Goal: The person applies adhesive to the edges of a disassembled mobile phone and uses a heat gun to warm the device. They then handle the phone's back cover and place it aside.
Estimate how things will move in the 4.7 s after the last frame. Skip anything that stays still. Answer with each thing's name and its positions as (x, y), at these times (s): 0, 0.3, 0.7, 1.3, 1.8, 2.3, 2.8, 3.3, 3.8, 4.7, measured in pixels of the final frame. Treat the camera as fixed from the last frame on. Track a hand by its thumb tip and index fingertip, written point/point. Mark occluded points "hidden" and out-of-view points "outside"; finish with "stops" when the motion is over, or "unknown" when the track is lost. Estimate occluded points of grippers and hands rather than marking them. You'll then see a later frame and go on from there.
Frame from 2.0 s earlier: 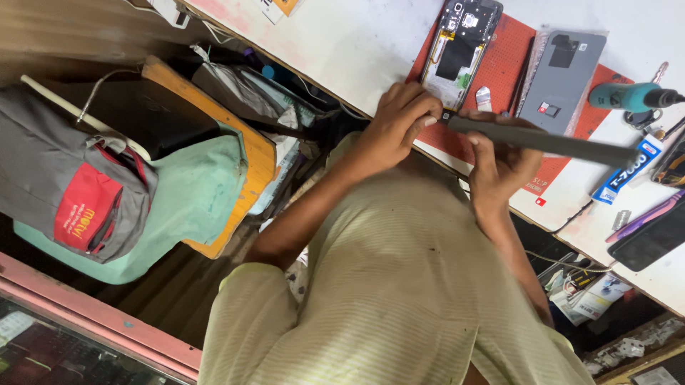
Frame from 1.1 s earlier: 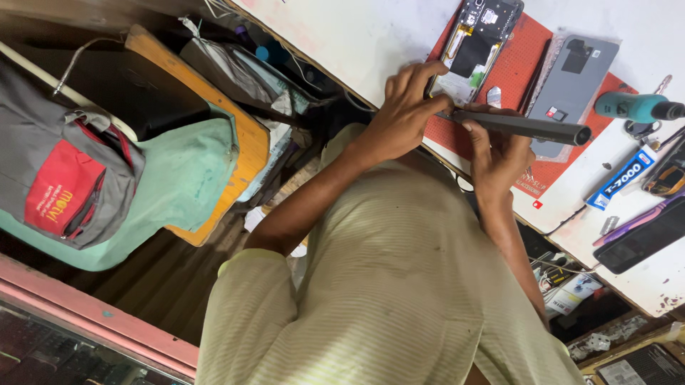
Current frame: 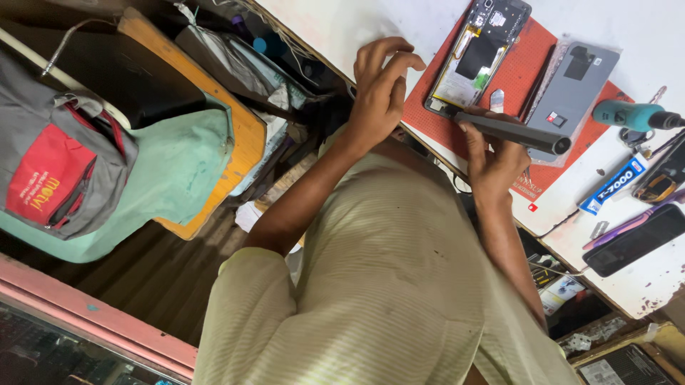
dark gray pen-style electric screwdriver: (510, 130) (503, 130) (573, 162) (591, 220) (598, 202) (577, 189) (571, 177) (574, 141) (543, 130) (521, 139)
left hand: (397, 81)/(420, 64) (397, 76)/(417, 64) (434, 85)/(445, 71) (503, 75)/(504, 72) (474, 126)/(469, 114) (450, 135)/(441, 123) (450, 132)/(443, 124) (453, 122)/(456, 111) (447, 110)/(459, 97) (431, 122)/(461, 95)
right hand: (467, 122)/(486, 115) (461, 122)/(480, 115) (521, 144)/(540, 136) (552, 194)/(568, 195) (546, 176)/(565, 181) (509, 157)/(538, 158) (500, 151)/(533, 149) (506, 129)/(533, 126) (485, 118)/(511, 112) (477, 125)/(501, 118)

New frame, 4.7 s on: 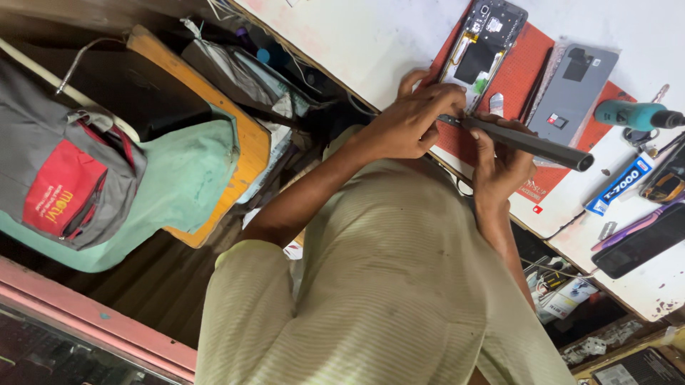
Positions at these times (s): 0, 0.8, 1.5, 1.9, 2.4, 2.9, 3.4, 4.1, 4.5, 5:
dark gray pen-style electric screwdriver: (522, 141) (507, 136) (491, 131) (482, 136) (573, 140) (551, 137) (532, 131) (508, 133) (514, 133) (487, 136)
left hand: (432, 127)/(460, 99) (400, 60)/(398, 46) (398, 58)/(398, 47) (400, 66)/(399, 55) (427, 111)/(433, 97) (439, 130)/(450, 112) (436, 128)/(443, 113) (438, 126)/(445, 110) (439, 127)/(446, 107) (436, 127)/(447, 101)
right hand: (477, 128)/(501, 121) (468, 125)/(489, 118) (448, 127)/(466, 119) (441, 128)/(464, 118) (500, 127)/(520, 122) (488, 128)/(505, 122) (482, 124)/(496, 116) (468, 126)/(484, 117) (464, 123)/(483, 117) (447, 127)/(468, 120)

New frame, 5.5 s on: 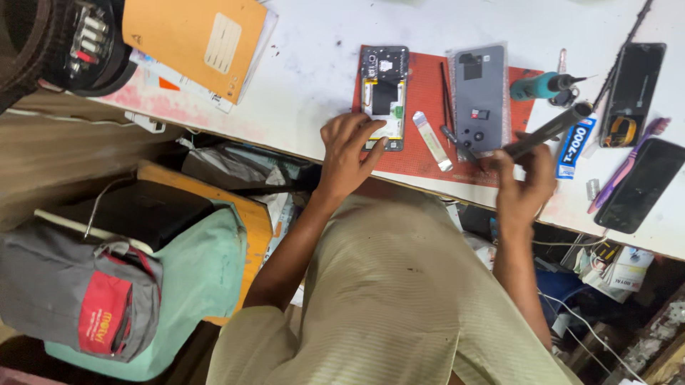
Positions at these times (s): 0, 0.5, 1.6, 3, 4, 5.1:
dark gray pen-style electric screwdriver: (541, 136) (522, 141) (529, 138) stops
gray phone back cover: (478, 99) (478, 99) (477, 99) (327, 70) (397, 125) (409, 145)
blue T-7000 glue tube: (575, 148) (575, 148) (575, 148) (574, 142) hidden (417, 183)
small SIM tray with red card: (479, 114) (479, 114) (482, 118) (446, 143) stops
left hand: (386, 142)/(384, 123) (417, 94)/(432, 77) (460, 82)/(452, 54) (325, 117)/(326, 95) (392, 152)/(398, 146) (391, 163)/(406, 155)
right hand: (496, 152)/(514, 139) (512, 172)/(530, 161) (482, 130)/(491, 120) (554, 166)/(561, 160) (433, 179)/(417, 184) (417, 182)/(419, 160)

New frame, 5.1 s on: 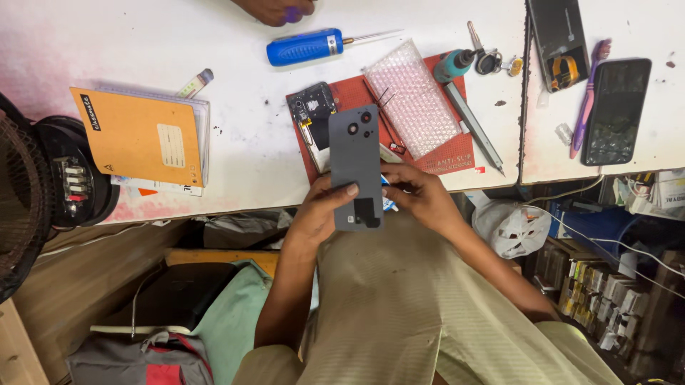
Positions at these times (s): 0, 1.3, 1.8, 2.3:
gray phone back cover: (355, 168) (327, 166) (346, 163) (381, 184)
blue T-7000 glue tube: (386, 194) (464, 158) (459, 161) (489, 154)
left hand: (351, 187)/(365, 173) (320, 177)/(338, 154) (317, 166)/(357, 152) (354, 174)/(398, 165)
right hand: (388, 192)/(382, 170) (483, 134)/(460, 123) (479, 138)/(437, 133) (506, 135)/(465, 132)

